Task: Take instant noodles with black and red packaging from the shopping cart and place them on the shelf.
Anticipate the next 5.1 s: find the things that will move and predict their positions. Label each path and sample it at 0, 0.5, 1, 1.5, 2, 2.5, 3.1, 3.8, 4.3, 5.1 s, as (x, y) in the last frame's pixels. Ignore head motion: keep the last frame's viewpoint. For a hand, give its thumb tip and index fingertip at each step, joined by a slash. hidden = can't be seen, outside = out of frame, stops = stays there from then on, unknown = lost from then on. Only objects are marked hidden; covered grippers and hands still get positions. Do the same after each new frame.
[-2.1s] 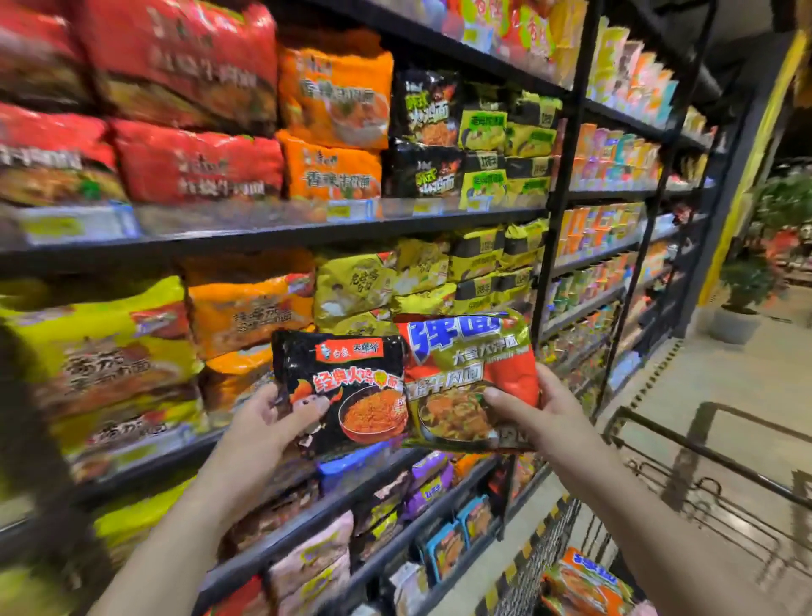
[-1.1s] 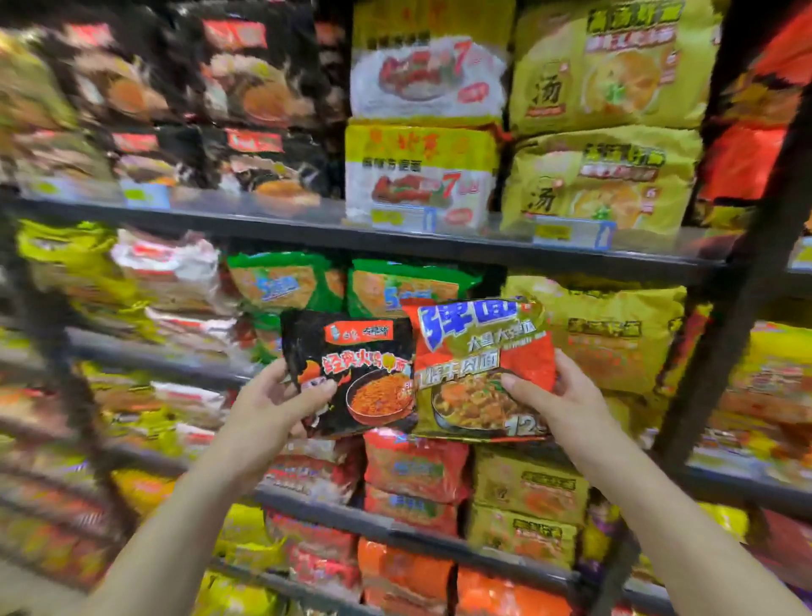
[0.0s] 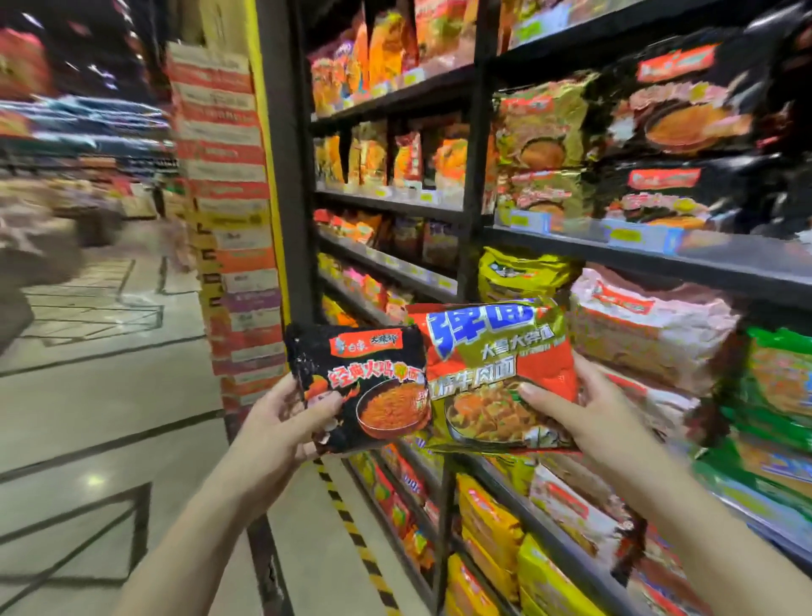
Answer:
black instant noodle packet: (359, 386) (289, 337) (311, 272) (306, 250) (320, 242) (336, 233) (330, 223) (336, 229) (359, 237) (424, 249)
red and green instant noodle packet: (495, 376) (382, 324) (372, 271) (360, 259) (366, 249) (379, 235) (381, 237) stops
left hand: (343, 403)/(343, 375) (275, 346)/(278, 334) (304, 274)/(302, 274) (296, 251)/(305, 254) (313, 244)/(321, 242) (326, 237)/(334, 232) (319, 222)/(336, 224) (327, 227)/(343, 231) (352, 237)/(369, 238) (416, 252)/(425, 246)
right hand: (521, 391)/(525, 359) (392, 326)/(404, 310) (378, 272)/(387, 262) (362, 262)/(370, 252) (363, 252)/(376, 247) (378, 240)/(384, 232) (381, 241)/(387, 239) (366, 243)/(391, 237) (366, 255)/(388, 245) (431, 262)/(446, 252)

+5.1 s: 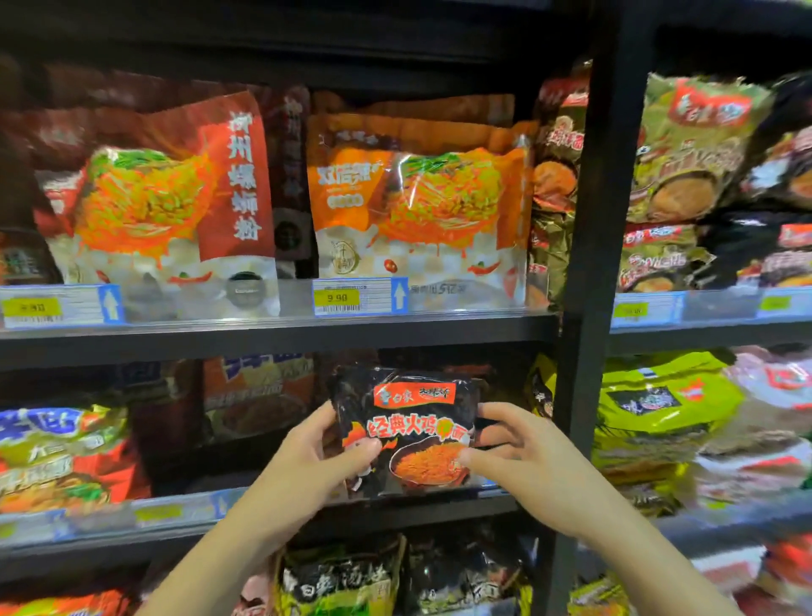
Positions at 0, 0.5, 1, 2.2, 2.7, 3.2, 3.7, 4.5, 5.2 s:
black instant noodle packet: (406, 429) (460, 425) (475, 426) hidden hidden hidden hidden hidden hidden
left hand: (379, 446)/(381, 418) (439, 443)/(426, 429) (452, 464)/(428, 409) outside outside outside outside outside outside
right hand: (459, 453)/(464, 410) (486, 441)/(513, 398) (493, 500)/(517, 433) outside outside outside outside outside outside

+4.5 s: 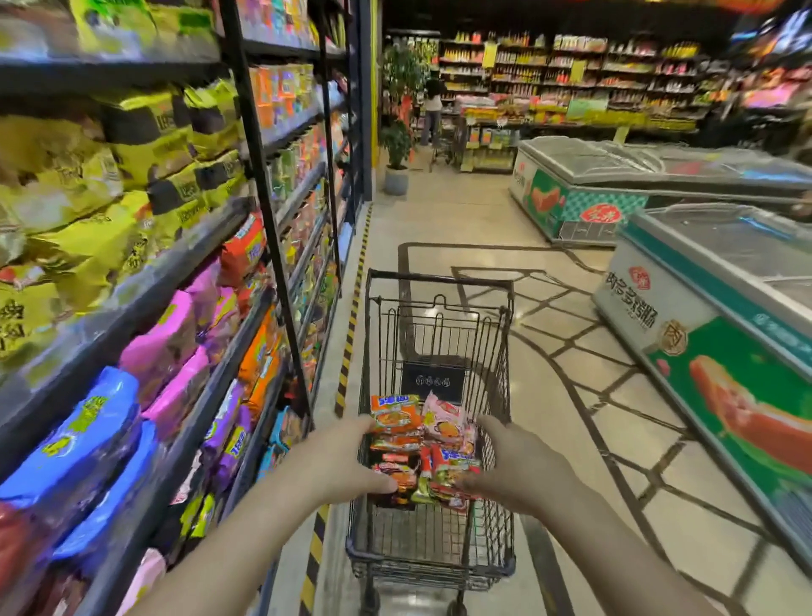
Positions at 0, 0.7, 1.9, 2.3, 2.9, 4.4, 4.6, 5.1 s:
black instant noodle packet: (396, 479) (396, 479) (396, 482) (400, 479) (397, 449) hidden hidden hidden
red and green instant noodle packet: (453, 472) (453, 472) (448, 476) (450, 471) (452, 426) outside hidden hidden
left hand: (403, 478)/(386, 419) (434, 417)/(411, 401) (410, 474)/(373, 470) (404, 472)/(387, 460) (399, 439)/(375, 424) unknown
right hand: (455, 483)/(473, 415) (462, 425)/(469, 409) (437, 480)/(464, 489) (446, 465)/(471, 477) (452, 424)/(460, 416) outside unknown

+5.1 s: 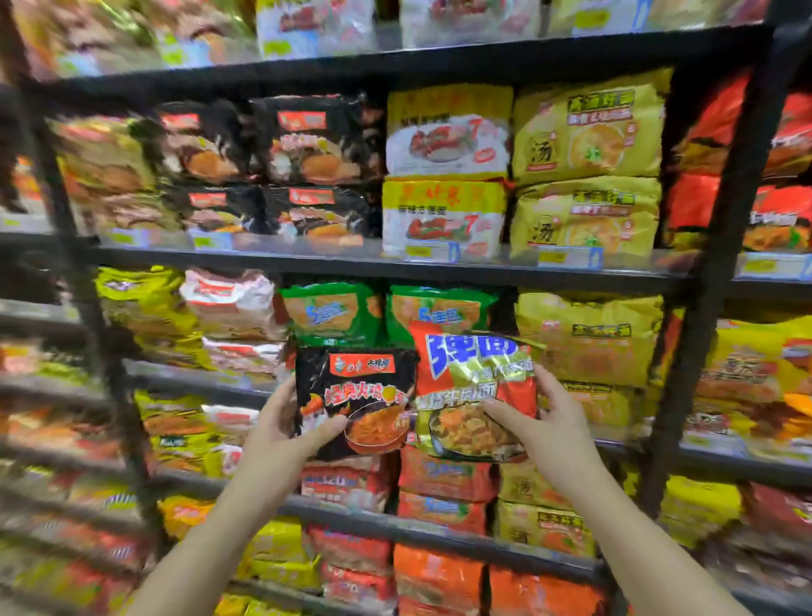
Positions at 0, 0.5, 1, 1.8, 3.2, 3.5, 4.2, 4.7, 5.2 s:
black instant noodle packet: (357, 401) (81, 397) outside outside outside outside outside outside outside
red and green instant noodle packet: (475, 391) (219, 369) (73, 325) outside outside outside outside stops
left hand: (345, 422)/(325, 372) (65, 424)/(49, 380) outside outside outside outside outside outside outside
right hand: (484, 409)/(511, 365) (223, 379)/(268, 334) (63, 328)/(124, 301) outside outside outside outside outside outside/(14, 298)

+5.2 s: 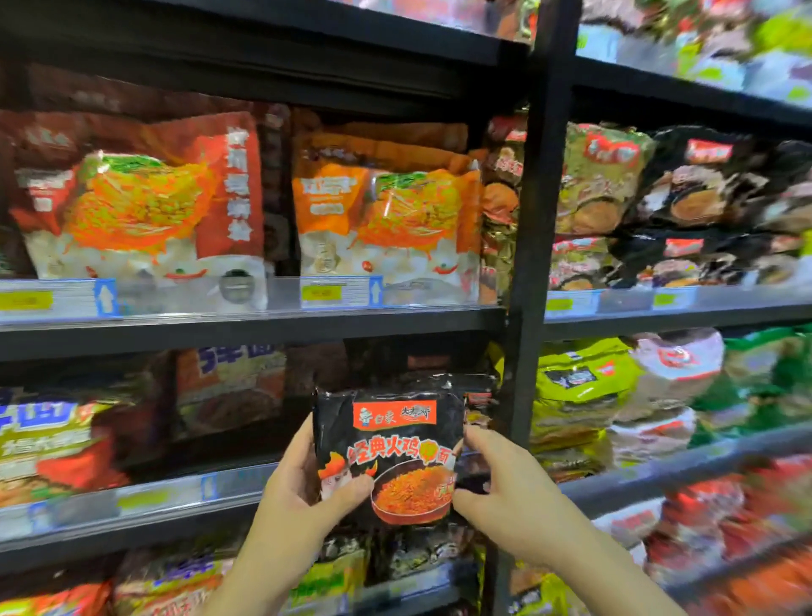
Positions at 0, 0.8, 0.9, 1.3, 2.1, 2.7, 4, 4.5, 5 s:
black instant noodle packet: (388, 455) (429, 389) (426, 387) (432, 400) (435, 412) (435, 412) hidden hidden hidden
left hand: (370, 486)/(348, 409) (424, 410)/(401, 375) (423, 406)/(398, 373) (419, 417)/(396, 405) (406, 493)/(393, 385) (753, 615)/(691, 477) outside outside outside
right hand: (448, 489)/(433, 444) (454, 420)/(468, 366) (452, 419)/(478, 360) (440, 447)/(468, 384) (464, 483)/(472, 413) outside outside outside outside

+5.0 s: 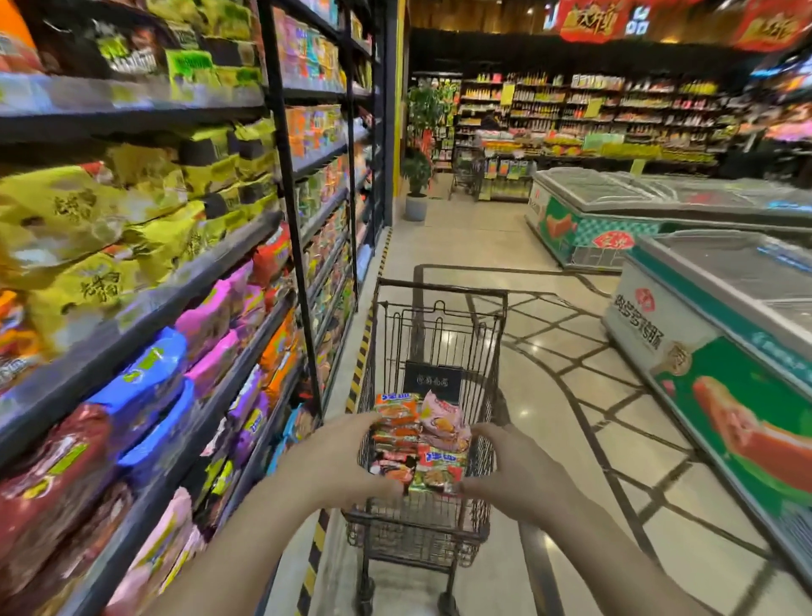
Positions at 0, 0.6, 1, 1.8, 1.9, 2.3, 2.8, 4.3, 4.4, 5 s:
black instant noodle packet: (393, 472) (393, 472) (393, 472) (396, 475) (395, 476) (403, 471) (401, 407) (348, 229) (316, 230) outside
red and green instant noodle packet: (439, 470) (439, 470) (439, 470) (442, 472) (441, 470) (442, 464) (450, 393) (428, 223) (399, 225) outside
left hand: (409, 483)/(386, 405) (415, 396)/(406, 360) (420, 423)/(401, 406) (400, 472)/(380, 458) (398, 475)/(376, 458) (406, 464)/(391, 454) (395, 410)/(386, 391) (363, 239)/(303, 216) (337, 245)/(267, 221) unknown
right hand: (449, 484)/(465, 420) (432, 379)/(455, 369) (440, 408)/(456, 410) (434, 476)/(456, 480) (433, 474)/(456, 480) (441, 463)/(454, 464) (449, 396)/(460, 391) (442, 233)/(447, 207) (416, 234)/(419, 206) (17, 427)/outside

